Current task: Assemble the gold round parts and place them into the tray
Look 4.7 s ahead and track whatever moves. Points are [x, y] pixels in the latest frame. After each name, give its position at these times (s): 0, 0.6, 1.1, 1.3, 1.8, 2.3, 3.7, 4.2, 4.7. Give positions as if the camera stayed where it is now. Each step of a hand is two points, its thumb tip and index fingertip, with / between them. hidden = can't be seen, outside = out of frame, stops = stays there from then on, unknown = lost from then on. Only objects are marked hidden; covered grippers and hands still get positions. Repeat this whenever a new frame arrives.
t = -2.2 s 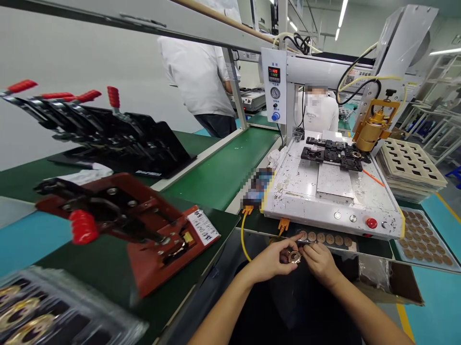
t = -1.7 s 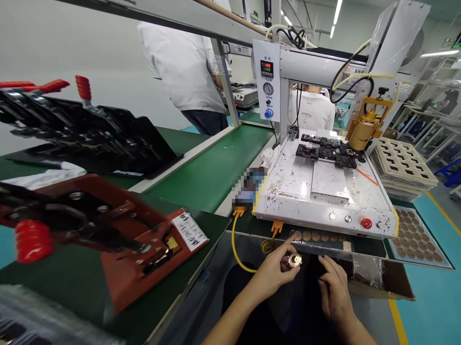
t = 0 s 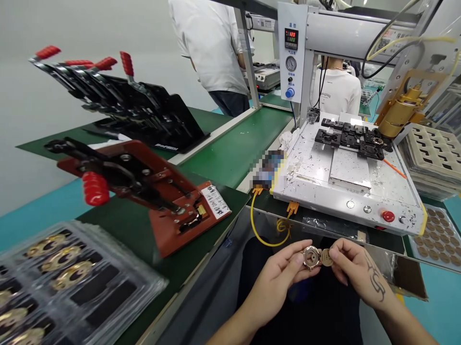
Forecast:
gold ring housing: [311, 257] [313, 261] [314, 261] [313, 257] [306, 249] [293, 253] [207, 206] [194, 214] [180, 223]
brown round disc: [326, 257] [314, 262] [315, 263] [313, 258] [306, 253] [288, 261] [171, 220] [140, 237] [97, 261]
gold round part with brown disc: [189, 218] [189, 218] [189, 218] [189, 218] [189, 218] [189, 218] [177, 223] [80, 263] outside
left hand: [306, 255]/[313, 243] [311, 262]/[319, 246] [315, 266]/[319, 247] [314, 267]/[316, 248] [306, 258]/[304, 244] [295, 257]/[296, 254] [191, 228]/[192, 219] [82, 276]/[98, 260] outside
right hand: [329, 248]/[332, 263] [319, 255]/[323, 267] [319, 258]/[324, 269] [319, 258]/[323, 264] [310, 249]/[312, 253] [299, 265]/[285, 247] [208, 212]/[201, 206] unknown

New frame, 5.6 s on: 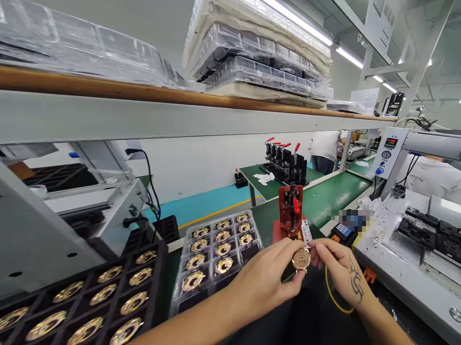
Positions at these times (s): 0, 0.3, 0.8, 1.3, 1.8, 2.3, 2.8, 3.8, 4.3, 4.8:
gold round part with brown disc: [302, 259] [321, 265] [329, 270] [332, 276] [356, 264] [363, 268] [363, 268] [369, 271] stops
left hand: [295, 269]/[309, 252] [314, 274]/[326, 257] [326, 283]/[335, 264] [334, 270]/[332, 269] [360, 270]/[347, 275] [358, 275]/[351, 281] [357, 277]/[352, 283] [365, 276]/[358, 284] [364, 274]/[356, 284] [367, 278]/[359, 283]
right hand: [317, 242]/[305, 245] [326, 261]/[315, 263] [332, 266]/[320, 269] [332, 271]/[323, 277] [358, 271]/[349, 260] [365, 274]/[356, 266] [366, 274]/[355, 268] [369, 278]/[358, 269] [372, 272]/[361, 269] [370, 271]/[361, 277]

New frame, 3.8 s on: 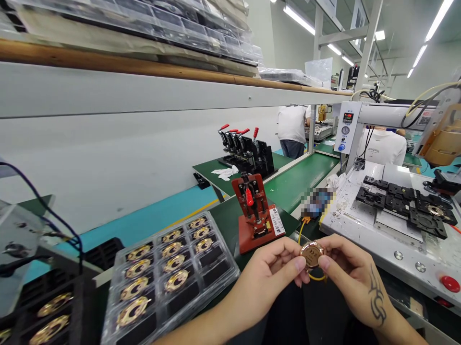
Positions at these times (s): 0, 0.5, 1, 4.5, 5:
gold ring housing: [176, 280] [176, 280] [176, 280] [186, 263] [368, 256]
left hand: [311, 259]/[309, 266] [311, 256]/[308, 265] [314, 260]/[311, 264] [193, 271]/[194, 269] [352, 255]/[362, 259]
right hand: [318, 258]/[310, 251] [322, 250]/[313, 250] [323, 249]/[316, 256] unknown

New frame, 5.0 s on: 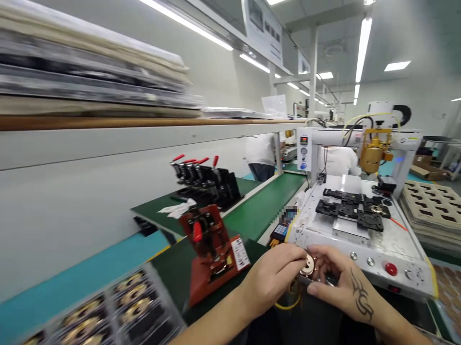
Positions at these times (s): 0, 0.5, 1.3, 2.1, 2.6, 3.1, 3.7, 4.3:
gold ring housing: [377, 210] [377, 210] [375, 207] [347, 205] [343, 253] [338, 318] [360, 316] [358, 317]
gold ring housing: [308, 265] [381, 252] [452, 225] [377, 205] [371, 197] stops
left hand: [300, 268]/[310, 270] [368, 251]/[373, 255] [381, 206]/[377, 203] [350, 214]/[353, 208] [342, 262]/[349, 251] [334, 324]/[343, 309] [359, 329]/[368, 310] [358, 331]/[365, 316]
right hand: [306, 289]/[304, 254] [367, 265]/[363, 247] [436, 232]/[435, 225] [372, 207]/[373, 208] [397, 218]/[392, 216] [396, 294]/[392, 293] [370, 300]/[362, 290] [369, 309]/[361, 297]

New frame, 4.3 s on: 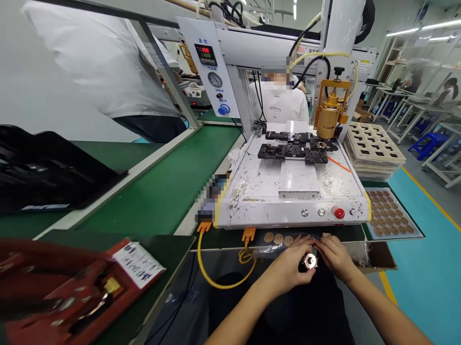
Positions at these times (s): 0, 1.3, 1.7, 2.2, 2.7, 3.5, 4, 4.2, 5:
gold ring housing: [310, 261] [302, 246] [294, 260] [283, 271] [281, 278] [286, 280] [278, 276] [270, 271] [198, 311]
brown round disc: hidden [330, 244] [315, 252] [308, 263] [294, 274] [290, 280] [282, 273] [274, 266] [217, 290]
left hand: [310, 272]/[316, 259] [300, 252]/[306, 242] [303, 272]/[296, 252] [280, 270]/[289, 254] [278, 279]/[289, 258] [285, 285]/[292, 261] [275, 281]/[262, 244] [268, 279]/[262, 255] outside/[63, 322]
right hand: [319, 249]/[312, 243] [333, 241]/[330, 240] [315, 249]/[316, 248] [311, 257]/[314, 265] [298, 268]/[304, 276] [295, 272]/[301, 282] [287, 275]/[280, 273] [276, 266]/[279, 268] [227, 296]/[199, 293]

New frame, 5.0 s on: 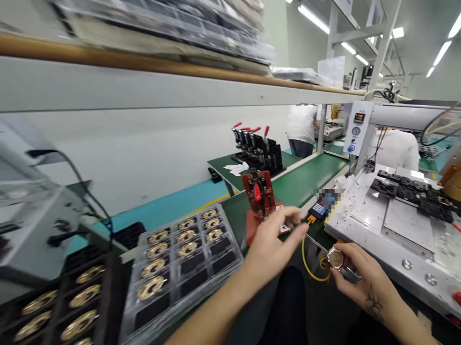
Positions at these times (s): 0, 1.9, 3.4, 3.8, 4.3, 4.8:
gold ring housing: hidden [191, 237] [205, 319] hidden outside outside
brown round disc: hidden [198, 237] [217, 311] hidden hidden hidden
gold ring housing: [335, 258] [257, 226] [261, 234] stops
brown round disc: [335, 258] [259, 226] hidden hidden hidden hidden
left hand: [304, 227]/[304, 219] [203, 243]/[211, 232] [202, 324]/[203, 319] outside [118, 306]/[138, 293] [143, 305]/[152, 290]
right hand: [336, 268]/[330, 250] [261, 222]/[266, 221] [241, 303]/[242, 297] [263, 302]/[263, 295] [277, 294]/[277, 291] [294, 292]/[292, 290]

